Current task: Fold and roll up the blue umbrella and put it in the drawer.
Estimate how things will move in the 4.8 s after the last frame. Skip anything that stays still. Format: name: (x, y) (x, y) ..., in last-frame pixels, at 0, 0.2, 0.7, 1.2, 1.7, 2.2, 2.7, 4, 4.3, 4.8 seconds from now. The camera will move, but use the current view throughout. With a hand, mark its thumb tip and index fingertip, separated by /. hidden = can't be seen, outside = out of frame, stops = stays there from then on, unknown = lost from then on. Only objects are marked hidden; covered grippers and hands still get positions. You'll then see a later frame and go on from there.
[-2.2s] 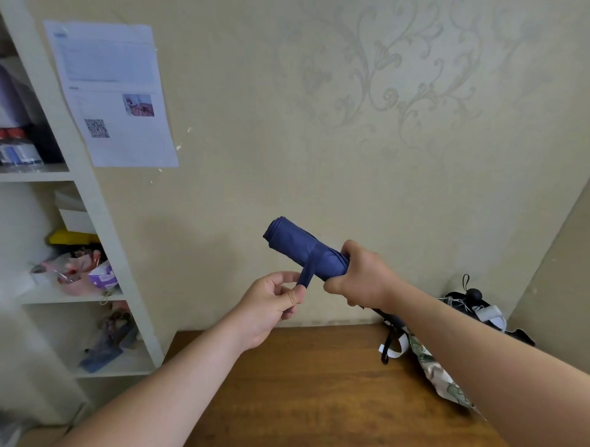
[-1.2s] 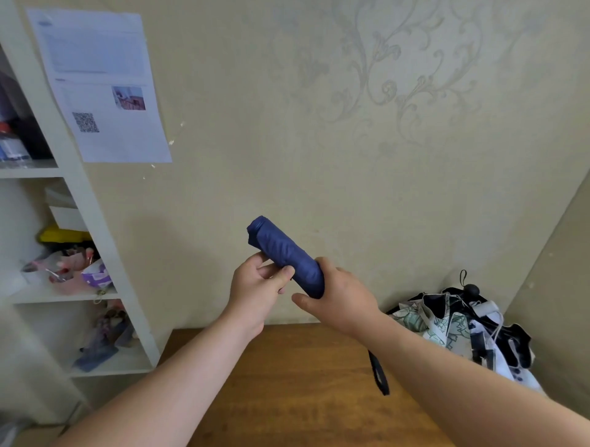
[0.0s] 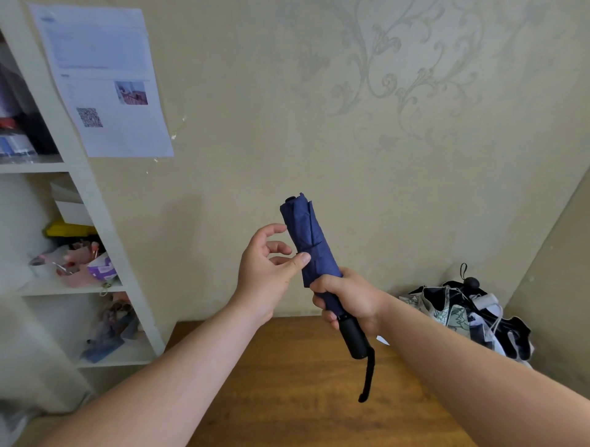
navy blue folding umbrella: (321, 267) (317, 276) (309, 301) (297, 295) (304, 298) (313, 300) (322, 301) (334, 295) (317, 303) (329, 285)
left hand: (307, 254)/(286, 226) (306, 258)/(277, 232) (297, 285)/(303, 267) (293, 251)/(294, 241) (276, 229)/(271, 229) (290, 244)/(286, 245) (291, 243)/(296, 248) (305, 240)/(300, 245) (286, 244)/(289, 254) (307, 271)/(312, 286)
right hand: (310, 288)/(314, 288) (306, 297)/(310, 302) (303, 327)/(298, 326) (286, 333)/(292, 329) (293, 328)/(308, 330) (302, 327)/(312, 327) (309, 333)/(325, 338) (329, 319)/(344, 316) (307, 337)/(320, 332) (308, 332)/(319, 319)

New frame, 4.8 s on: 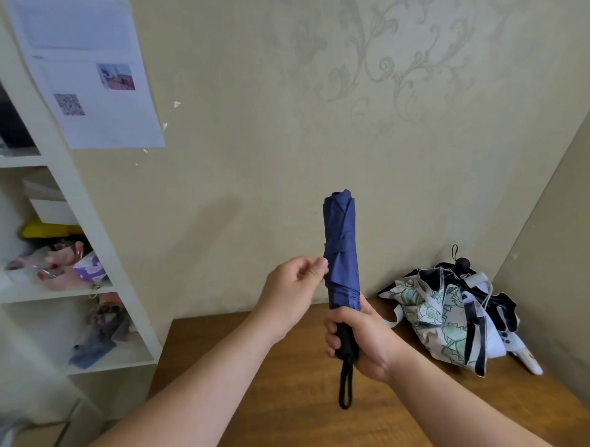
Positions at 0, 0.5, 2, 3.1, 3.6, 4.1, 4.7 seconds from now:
navy blue folding umbrella: (343, 270) (337, 264) (330, 257) (334, 266) (322, 266) (318, 268) (322, 273)
left hand: (321, 257)/(326, 272) (326, 263)/(327, 275) (318, 266)/(316, 278) (328, 271)/(334, 283) (302, 236)/(296, 220) (294, 228)/(293, 236) (299, 231)/(299, 244)
right hand: (324, 318)/(334, 305) (322, 320)/(321, 295) (330, 278)/(323, 293) (345, 281)/(329, 313) (336, 285)/(329, 306) (328, 300)/(342, 277) (329, 306)/(338, 284)

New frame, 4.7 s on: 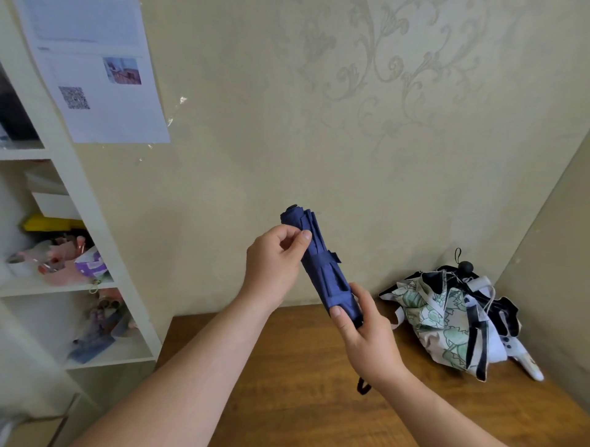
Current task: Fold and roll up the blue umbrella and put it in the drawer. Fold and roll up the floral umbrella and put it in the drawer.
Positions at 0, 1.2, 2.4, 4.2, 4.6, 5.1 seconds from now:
navy blue folding umbrella: (327, 275) (367, 306) outside outside outside outside
left hand: (305, 231)/(306, 244) (345, 258)/(334, 252) outside outside outside outside
right hand: (334, 307)/(343, 286) (378, 326)/(370, 339) unknown

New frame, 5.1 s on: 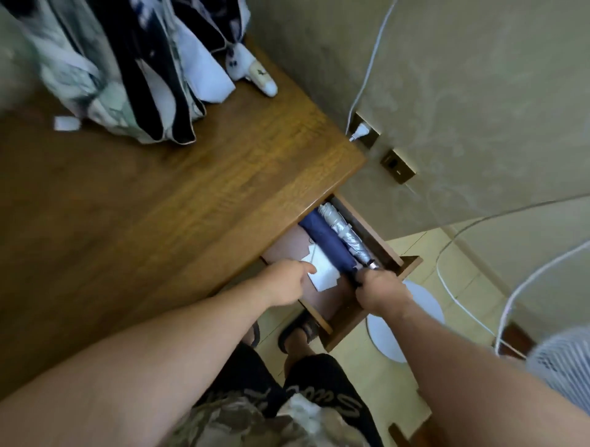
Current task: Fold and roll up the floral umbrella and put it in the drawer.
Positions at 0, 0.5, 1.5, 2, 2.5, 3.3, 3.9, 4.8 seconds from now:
navy blue folding umbrella: (332, 246) (303, 271) hidden hidden hidden hidden hidden hidden
green and white floral umbrella: (115, 69) (115, 69) (127, 83) (118, 110) outside outside outside outside
left hand: (300, 279)/(312, 268) (91, 214)/(111, 205) (57, 10)/outside (68, 81)/(58, 65) outside outside outside outside
right hand: (361, 289)/(358, 284) (275, 216)/(275, 210) outside (123, 66)/(150, 65) outside outside outside outside

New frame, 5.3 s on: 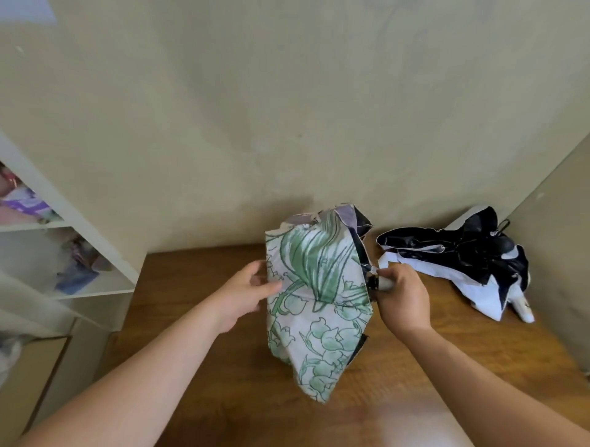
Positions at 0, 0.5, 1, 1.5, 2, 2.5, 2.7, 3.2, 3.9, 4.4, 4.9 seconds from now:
green and white floral umbrella: (318, 295) (316, 306) (315, 329) (308, 351) (295, 339) (295, 318) (300, 309) (304, 306) (305, 290) (305, 285) (306, 281)
left hand: (283, 288)/(274, 265) (289, 249)/(282, 272) (314, 276)/(297, 273) (287, 256)/(296, 248) (290, 220)/(311, 234) (302, 219)/(306, 221) (265, 232)/(265, 232) (305, 374)/(293, 354) (277, 311)/(274, 294) (291, 334)/(279, 318) (282, 290)/(269, 282)
right hand: (376, 290)/(377, 279) (379, 299)/(378, 287) (372, 310)/(371, 302) (359, 330)/(360, 315) (348, 313)/(352, 329) (351, 306)/(347, 315) (360, 300)/(351, 300) (369, 374)/(359, 365) (338, 354)/(344, 327) (334, 309)/(335, 319) (328, 278)/(330, 278)

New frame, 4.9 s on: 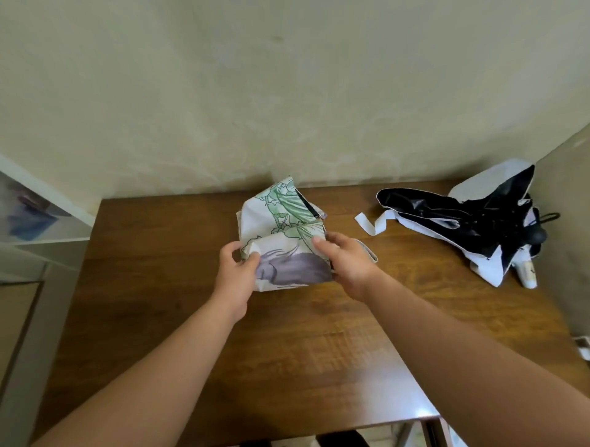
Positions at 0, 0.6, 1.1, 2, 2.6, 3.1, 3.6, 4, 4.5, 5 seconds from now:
green and white floral umbrella: (285, 241) (285, 251) (286, 267) (285, 272) (284, 268) (280, 254) (281, 262) stops
left hand: (256, 251)/(241, 240) (261, 293)/(261, 297) (259, 326)/(257, 326) (258, 335)/(256, 333) (261, 248)/(263, 230) (242, 275)/(237, 280) (249, 288)/(252, 292) (260, 324)/(251, 311) (257, 329)/(248, 316) (255, 322)/(258, 321)
right hand: (311, 240)/(313, 240) (317, 296)/(321, 300) (319, 340)/(323, 348) (279, 212)/(283, 214) (309, 255)/(302, 241) (290, 276)/(280, 246) (309, 294)/(288, 258) (315, 327)/(295, 300) (325, 345)/(325, 330) (317, 337)/(319, 339)

